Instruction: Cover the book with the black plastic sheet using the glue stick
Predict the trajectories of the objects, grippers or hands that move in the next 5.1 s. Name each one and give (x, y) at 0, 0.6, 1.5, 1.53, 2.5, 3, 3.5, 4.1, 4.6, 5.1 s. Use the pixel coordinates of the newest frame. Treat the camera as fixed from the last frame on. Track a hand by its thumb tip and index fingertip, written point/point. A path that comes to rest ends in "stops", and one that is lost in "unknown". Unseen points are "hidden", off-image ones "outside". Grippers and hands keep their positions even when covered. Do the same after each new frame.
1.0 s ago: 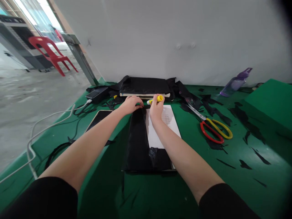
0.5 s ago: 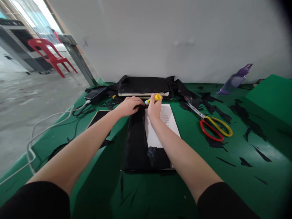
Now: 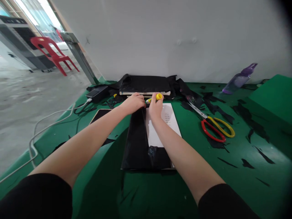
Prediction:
yellow glue stick: hidden (154, 98) (152, 98) (152, 98) (147, 99) (145, 100) (145, 101) (146, 99) (142, 102) (147, 100)
left hand: (144, 106)/(145, 108) (139, 105)/(140, 107) (139, 119)/(141, 122) (138, 119)/(141, 122) (140, 111)/(142, 108) (135, 110)/(137, 109) (141, 118)/(141, 119) stops

